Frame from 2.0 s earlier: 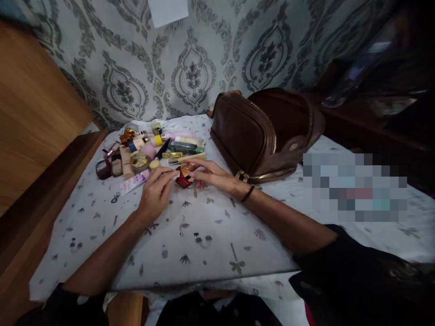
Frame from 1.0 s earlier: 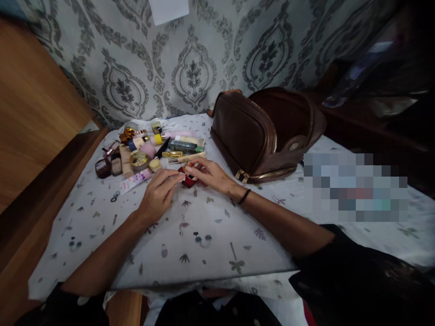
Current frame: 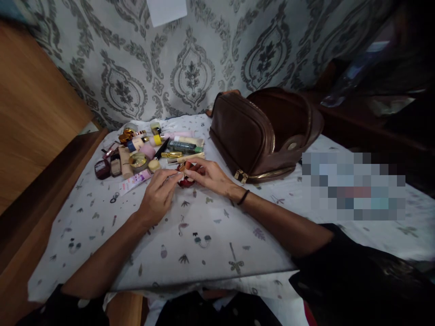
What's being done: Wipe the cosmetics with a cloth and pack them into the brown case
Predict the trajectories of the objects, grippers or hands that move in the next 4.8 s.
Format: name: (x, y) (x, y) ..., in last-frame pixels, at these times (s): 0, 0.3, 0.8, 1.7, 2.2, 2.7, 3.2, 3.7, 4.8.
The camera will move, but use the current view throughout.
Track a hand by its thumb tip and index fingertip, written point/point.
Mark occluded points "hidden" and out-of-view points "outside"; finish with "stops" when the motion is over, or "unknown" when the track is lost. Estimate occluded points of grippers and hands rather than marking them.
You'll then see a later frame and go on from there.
white wiping cloth: (177, 179) (178, 180) (175, 179) (178, 182) (184, 180) (169, 179) (168, 181) (175, 189) (176, 178)
left hand: (174, 182)/(186, 175) (176, 184)/(188, 177) (172, 180)/(181, 173) (176, 183)/(187, 176) (181, 187)/(193, 179) (169, 179)/(176, 172) (169, 177)/(173, 173) (176, 183)/(178, 179) (173, 182)/(182, 181)
right hand: (183, 172)/(181, 167) (186, 164)/(187, 168) (185, 172)/(182, 159) (186, 166)/(188, 167) (187, 164)/(189, 165) (187, 164)/(184, 170) (189, 160)/(187, 172) (189, 158)/(188, 168) (192, 155)/(188, 175)

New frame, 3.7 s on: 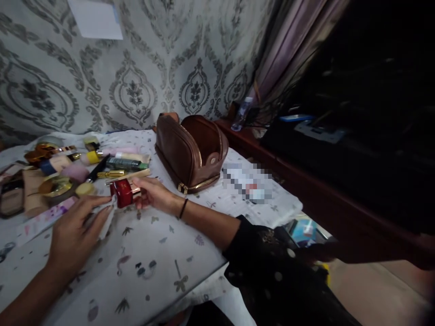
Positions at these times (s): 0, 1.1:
white wiping cloth: (107, 216) (108, 203)

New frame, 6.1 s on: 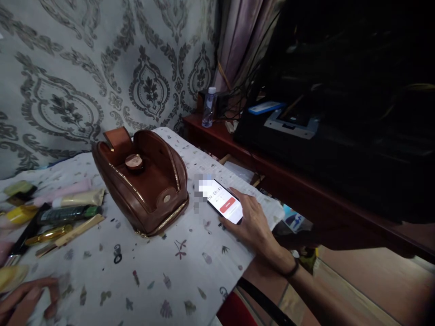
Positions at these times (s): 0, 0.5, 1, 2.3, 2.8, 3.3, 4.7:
white wiping cloth: hidden hidden (43, 310) hidden hidden hidden outside

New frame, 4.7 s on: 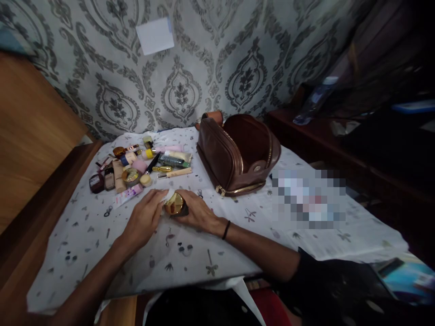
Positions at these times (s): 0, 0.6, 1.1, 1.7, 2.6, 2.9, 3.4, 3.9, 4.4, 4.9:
white wiping cloth: (167, 197) (159, 208) (165, 203) (164, 199) (165, 210) (161, 210) (153, 211) (164, 215) (161, 204) (162, 205)
left hand: (162, 201)/(170, 192) (159, 209)/(163, 201) (158, 209)/(170, 199) (154, 209)/(169, 199) (160, 216)/(174, 217) (154, 215)/(168, 219) (150, 215)/(160, 223) (157, 220)/(173, 223) (154, 214)/(169, 206) (158, 214)/(167, 205)
right hand: (174, 217)/(171, 196) (174, 213)/(176, 195) (175, 216)/(169, 192) (176, 216)/(166, 198) (172, 215)/(173, 191) (172, 218)/(170, 193) (186, 221)/(168, 204) (183, 225)/(168, 207) (178, 230)/(168, 198) (174, 228)/(172, 200)

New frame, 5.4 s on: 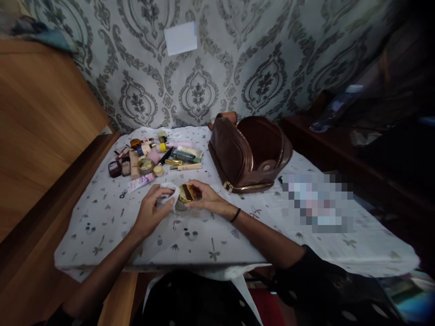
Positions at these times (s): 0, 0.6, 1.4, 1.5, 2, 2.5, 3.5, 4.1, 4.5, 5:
white wiping cloth: (169, 195) (171, 192) (177, 191) stops
left hand: (171, 197)/(173, 194) (171, 194)/(175, 187) (174, 194)/(182, 194) (173, 195)/(180, 195) (172, 195)/(179, 196) (174, 196)/(184, 197) (173, 198)/(183, 199) (175, 198)/(187, 196) (174, 198)/(186, 193) (174, 198)/(183, 197)
right hand: (183, 207)/(184, 190) (180, 208)/(178, 188) (191, 200)/(187, 185) (192, 198)/(187, 185) (192, 195)/(186, 182) stops

